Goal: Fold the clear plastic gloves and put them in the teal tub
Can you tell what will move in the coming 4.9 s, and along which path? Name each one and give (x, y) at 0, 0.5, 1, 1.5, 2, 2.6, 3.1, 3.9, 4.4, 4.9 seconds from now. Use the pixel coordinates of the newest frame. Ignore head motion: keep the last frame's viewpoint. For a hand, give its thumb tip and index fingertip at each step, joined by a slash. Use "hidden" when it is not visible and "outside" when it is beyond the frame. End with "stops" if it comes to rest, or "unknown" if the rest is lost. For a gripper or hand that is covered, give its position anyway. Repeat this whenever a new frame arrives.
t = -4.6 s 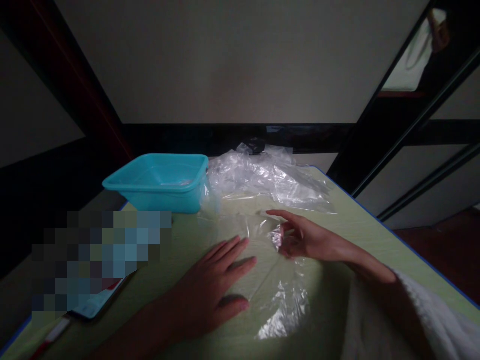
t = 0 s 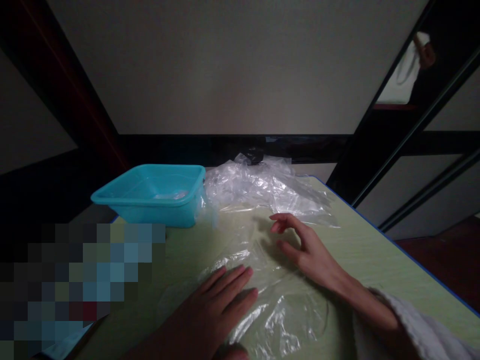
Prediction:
clear plastic glove: (257, 300) (258, 299) (257, 293) (258, 289) (259, 287) (256, 297) (255, 310) (252, 307) (251, 306) (252, 299)
left hand: (247, 358)/(259, 296) (246, 328)/(257, 304) (243, 319)/(258, 307) (244, 312)/(258, 302) (238, 316)/(249, 273) (230, 313)/(243, 262) (241, 323)/(242, 268) (237, 333)/(241, 271) (236, 313)/(241, 266) (229, 322)/(241, 269)
right hand: (281, 243)/(271, 222) (267, 262)/(255, 240) (273, 270)/(252, 236) (281, 261)/(261, 232) (275, 254)/(256, 239) (256, 286)/(249, 241) (251, 317)/(240, 251) (256, 318)/(245, 251) (256, 321)/(244, 250) (261, 319)/(248, 249)

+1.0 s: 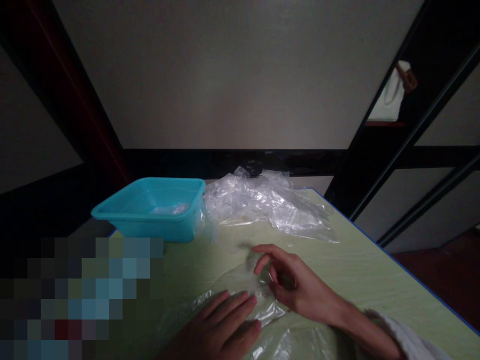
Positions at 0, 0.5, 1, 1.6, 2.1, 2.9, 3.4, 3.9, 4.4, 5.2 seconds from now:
clear plastic glove: (257, 315) (257, 311) (258, 309) (255, 319) (253, 335) (251, 332) (250, 330) (250, 322) stops
left hand: (241, 345)/(257, 330) (242, 337)/(257, 325) (236, 341)/(248, 294) (228, 337)/(241, 281) (239, 350)/(241, 288) outside/(240, 290) (234, 338)/(240, 285) (227, 348)/(240, 287) outside/(251, 291) (229, 333)/(239, 281)
right hand: (272, 290)/(251, 253) (280, 279)/(260, 249) (274, 273)/(255, 256) (255, 308)/(248, 257) (250, 343)/(239, 269) (255, 344)/(244, 268) (255, 348)/(243, 267) (260, 345)/(246, 266) outside/(236, 278) (250, 341)/(242, 269)

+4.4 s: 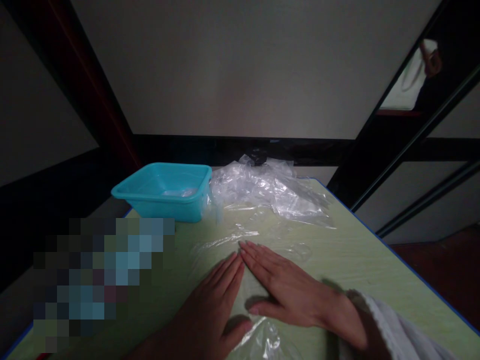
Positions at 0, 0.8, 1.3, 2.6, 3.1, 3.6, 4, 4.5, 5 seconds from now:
clear plastic glove: (247, 288) (248, 287) (250, 292) (247, 290) (246, 290) (246, 287) (246, 284) (241, 284) (240, 313)
left hand: (241, 322)/(252, 264) (232, 296)/(242, 256) (232, 298)/(243, 258) (232, 298)/(234, 250) (232, 298)/(234, 251) (240, 304)/(238, 254) (239, 311)/(244, 265) outside/(260, 311) unknown
right hand: (248, 318)/(239, 254) (250, 300)/(245, 247) (256, 266)/(260, 226) (249, 333)/(238, 250) outside/(233, 284) outside (296, 357)/outside (285, 291)/(293, 287) (284, 237)/(274, 253)

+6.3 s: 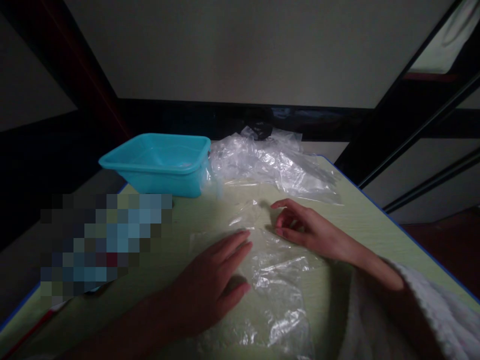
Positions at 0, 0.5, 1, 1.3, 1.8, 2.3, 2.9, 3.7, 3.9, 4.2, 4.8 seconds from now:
clear plastic glove: (255, 282) (254, 280) (255, 278) (255, 277) (244, 269) (240, 264) (238, 252) (244, 245) (246, 250) (250, 255) (254, 265)
left hand: (240, 280)/(254, 246) (242, 292)/(258, 254) (243, 294)/(259, 255) (241, 291)/(257, 254) (232, 282)/(243, 246) (234, 274)/(247, 241) (231, 260)/(242, 231) (232, 261)/(243, 232) (231, 260)/(244, 232) (230, 258)/(244, 232) (232, 280)/(249, 241)
right hand: (277, 231)/(270, 212) (296, 224)/(272, 204) (287, 242)/(276, 246) (286, 221)/(281, 217) (289, 217)/(281, 209) (282, 289)/(277, 267) (278, 268)/(265, 267) (299, 230)/(289, 242) (297, 244)/(286, 258) (309, 251)/(294, 262) (298, 233)/(287, 242)

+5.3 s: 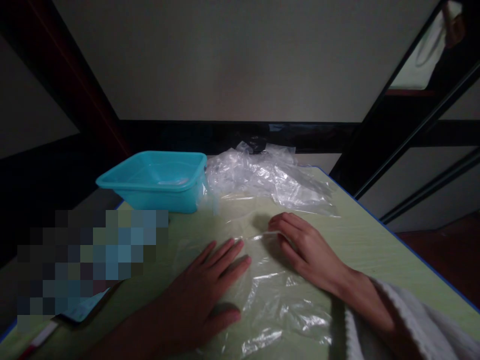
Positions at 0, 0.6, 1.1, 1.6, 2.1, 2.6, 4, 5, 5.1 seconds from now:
clear plastic glove: (253, 290) (252, 290) (253, 290) (248, 292) (247, 295) (248, 300) (250, 295) (252, 281) (252, 280)
left hand: (236, 314)/(255, 264) (221, 257)/(227, 239) (224, 263)/(232, 243) (210, 243)/(216, 226) (207, 240)/(214, 237) (212, 254)/(224, 251) (229, 297)/(230, 244) (224, 267)/(223, 231) (223, 267)/(223, 231)
right hand: (282, 238)/(267, 236) (266, 241)/(253, 227) (259, 237)/(249, 223) (271, 244)/(251, 233) (271, 242)/(260, 239) (277, 258)/(259, 250) (254, 309)/(243, 240) (264, 262)/(263, 226) (264, 257)/(263, 222)

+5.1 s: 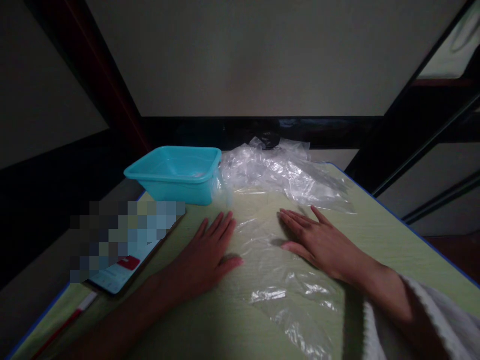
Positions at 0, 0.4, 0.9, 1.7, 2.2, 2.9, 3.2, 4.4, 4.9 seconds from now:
clear plastic glove: (266, 270) (266, 265) (263, 260) (260, 253) (263, 253) (264, 252) (264, 252) (268, 257) (270, 255)
left hand: (237, 256)/(237, 223) (238, 258)/(237, 223) (251, 287)/(266, 242) (250, 302)/(268, 253) (253, 294)/(276, 283) (267, 357)/(283, 288) (268, 354)/(282, 287) unknown
right hand: (279, 249)/(276, 216) (280, 246)/(276, 215) (307, 340)/(282, 308) (309, 273)/(282, 267) (297, 250)/(278, 236) (284, 257)/(287, 266) (283, 256)/(287, 265) (284, 252)/(283, 216) (285, 247)/(281, 214)

